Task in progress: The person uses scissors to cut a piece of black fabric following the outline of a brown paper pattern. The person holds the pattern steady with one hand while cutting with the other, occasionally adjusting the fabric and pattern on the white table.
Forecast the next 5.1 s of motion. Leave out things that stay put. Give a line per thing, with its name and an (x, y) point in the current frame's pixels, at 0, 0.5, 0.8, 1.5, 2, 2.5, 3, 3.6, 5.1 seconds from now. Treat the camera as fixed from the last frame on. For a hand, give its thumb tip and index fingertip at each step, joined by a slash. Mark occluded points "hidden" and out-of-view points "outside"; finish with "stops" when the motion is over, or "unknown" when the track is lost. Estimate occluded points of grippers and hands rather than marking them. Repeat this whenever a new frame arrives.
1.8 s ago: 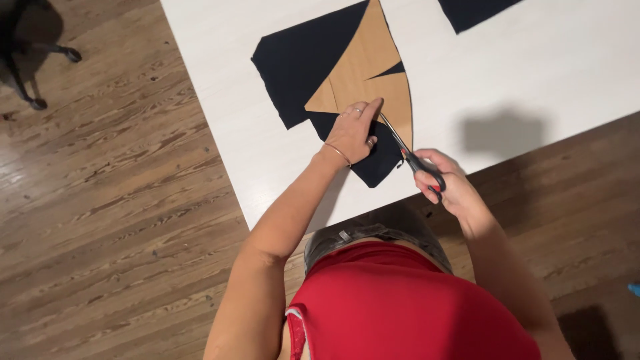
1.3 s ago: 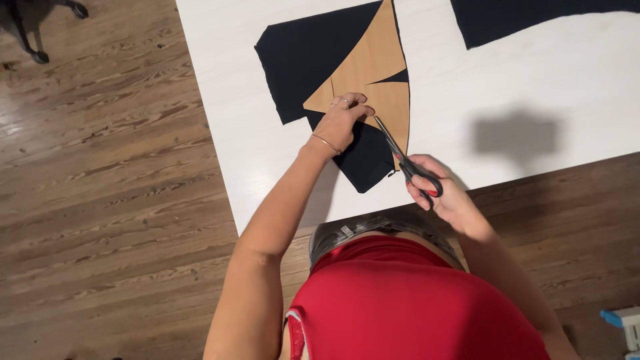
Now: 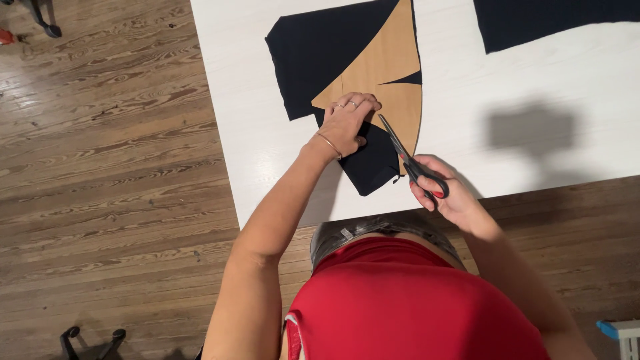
black and red scissors: (411, 164) (413, 154) (412, 153) (410, 141) (404, 137) (401, 134) (399, 132) (398, 130) (384, 125)
left hand: (362, 145)/(375, 113) (363, 147)/(365, 106) (365, 148)/(365, 107) (365, 147)/(365, 105) (364, 148)/(365, 104) (364, 147)/(365, 98) (358, 134)/(364, 102) (337, 107)/(349, 89) (327, 95)/(343, 96)
right hand: (417, 177)/(409, 162) (421, 168)/(411, 153) (423, 163)/(411, 150) (422, 151)/(409, 137) (416, 148)/(402, 132) (413, 147)/(400, 130) (411, 144)/(397, 127) (411, 141)/(397, 126) (396, 136)/(382, 122)

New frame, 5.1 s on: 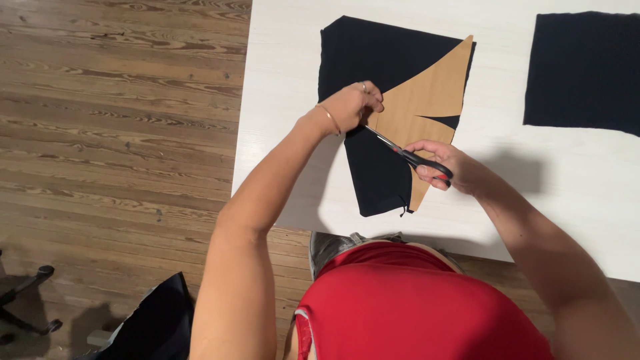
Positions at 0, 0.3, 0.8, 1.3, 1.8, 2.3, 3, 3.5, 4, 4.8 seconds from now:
black and red scissors: (410, 157) (412, 157) (437, 179) (429, 174) (428, 176) (500, 181) (448, 210) (348, 171) (277, 147) (237, 85)
left hand: (365, 109)/(381, 115) (358, 140)/(380, 113) (367, 137)/(378, 114) (367, 145)/(377, 114) (367, 146)/(380, 113) (367, 155)/(382, 109) (374, 161)/(383, 102) (262, 124)/(268, 63) (258, 95)/(291, 60) (362, 96)/(379, 104)
right hand: (418, 172)/(408, 154) (422, 172)/(408, 154) (453, 189)/(433, 171) (447, 184)/(426, 171) (444, 190)/(428, 169) (508, 205)/(501, 178) (439, 234)/(448, 204) (328, 190)/(352, 165) (263, 152)/(285, 146) (219, 77)/(245, 94)

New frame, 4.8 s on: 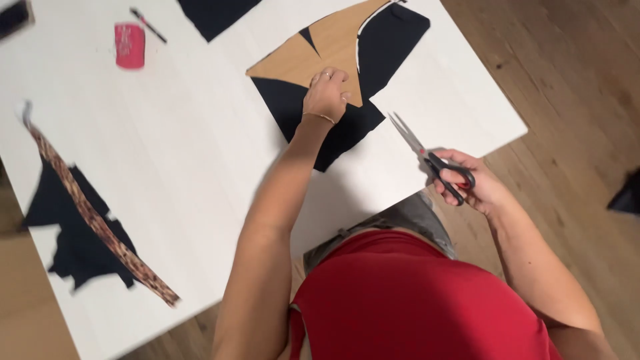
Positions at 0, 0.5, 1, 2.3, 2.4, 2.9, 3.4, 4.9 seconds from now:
black and red scissors: (430, 160) (378, 162) (374, 147) (359, 129) (360, 130) (359, 130) (356, 121) (353, 104)
left hand: (348, 99)/(346, 80) (351, 122)/(355, 98) (353, 123)/(351, 96) (334, 93)/(337, 84) (334, 93)/(336, 84) (331, 91)/(335, 84) (328, 87)/(333, 79) (324, 82)/(332, 72)
right hand: (439, 171)/(429, 155) (378, 174)/(380, 157) (370, 163)/(375, 145) (352, 143)/(362, 129) (352, 144)/(363, 130) (351, 142)/(362, 131) (346, 132)/(358, 121) (343, 116)/(355, 105)

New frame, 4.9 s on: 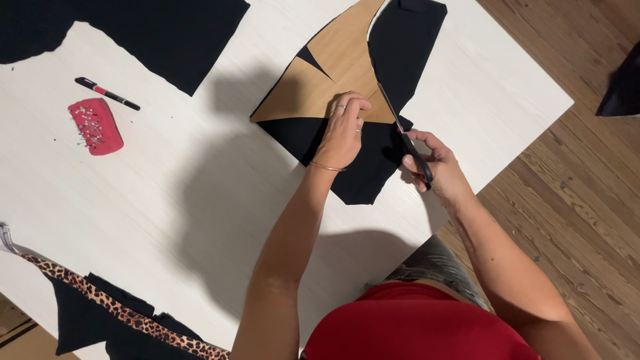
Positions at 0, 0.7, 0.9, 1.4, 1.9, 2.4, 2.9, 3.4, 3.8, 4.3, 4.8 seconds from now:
black and red scissors: (405, 140) (401, 128) (400, 127) (399, 123) (402, 127) (405, 139) (391, 121) (391, 122) (408, 137) (393, 119) (390, 119)
brown paper pattern: (336, 77) (336, 77) (336, 77) (336, 77) (335, 76) (330, 71) (330, 71) (329, 67) stops
left hand: (361, 120)/(370, 109) (354, 121)/(365, 107) (353, 121)/(365, 106) (351, 123)/(366, 106) (367, 118)/(363, 103) (349, 104)/(345, 95) (347, 102)/(343, 93) (343, 98)/(339, 88) stops
right hand: (400, 159)/(405, 138) (394, 146)/(398, 127) (393, 146)/(397, 126) (393, 140)/(397, 122) (404, 146)/(404, 128) (403, 166)/(405, 138) (389, 156)/(394, 124) (389, 157)/(394, 125) (412, 170)/(411, 135) (394, 155)/(395, 121) (390, 152)/(393, 120)

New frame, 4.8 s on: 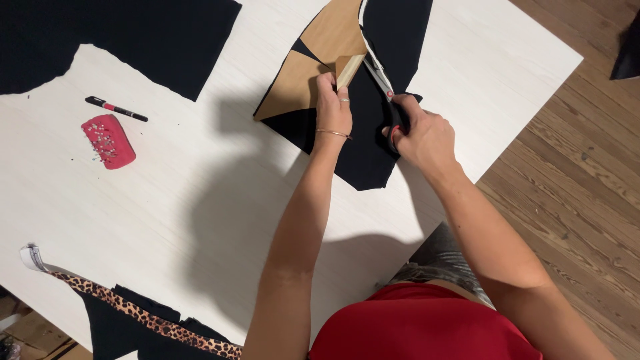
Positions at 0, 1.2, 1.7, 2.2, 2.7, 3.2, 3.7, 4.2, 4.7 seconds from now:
black and red scissors: (391, 100) (391, 98) (386, 94) (386, 93) (385, 91) (382, 86) (382, 84) (382, 80) (427, 77)
black fabric offcut: (396, 33) (396, 33) (396, 33) (396, 33) (396, 33) (396, 33) (396, 33) (396, 33) (422, 20)
right hand: (395, 133)/(394, 101) (399, 131)/(396, 98) (386, 126)/(390, 97) (382, 123)/(390, 97) (380, 120)/(387, 95) (378, 114)/(386, 87) (377, 113)/(386, 85) (377, 110)/(385, 82) (427, 106)/(426, 76)

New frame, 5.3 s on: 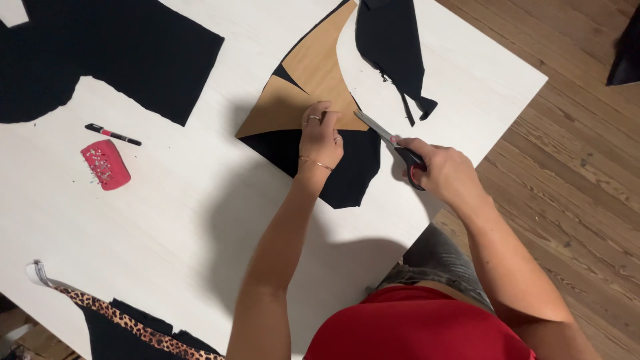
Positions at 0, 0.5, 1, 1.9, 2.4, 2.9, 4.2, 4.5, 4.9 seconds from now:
black and red scissors: (399, 146) (416, 150) (422, 126) (441, 115) stops
brown paper pattern: (314, 90) (307, 89) (302, 84) (306, 89) (305, 90) (303, 92) (279, 99) stops
main black fabric piece: (350, 165) (350, 165) (350, 165) (338, 157) (339, 158) (349, 154) (342, 147) stops
left hand: (336, 130)/(337, 116) (349, 127)/(336, 100) (353, 126)/(340, 84) (299, 133)/(261, 101) (296, 131)/(265, 107) (318, 130)/(300, 104) (276, 164)/(255, 147) (265, 163)/(248, 147) (273, 159)/(255, 146)
right hand: (413, 175)/(405, 144) (432, 181)/(418, 149) (435, 160)/(428, 128) (353, 120)/(354, 112) (353, 121)/(353, 112) (360, 125)/(353, 117) (285, 109)/(279, 91) (289, 110)/(285, 94) (284, 118)/(274, 103)

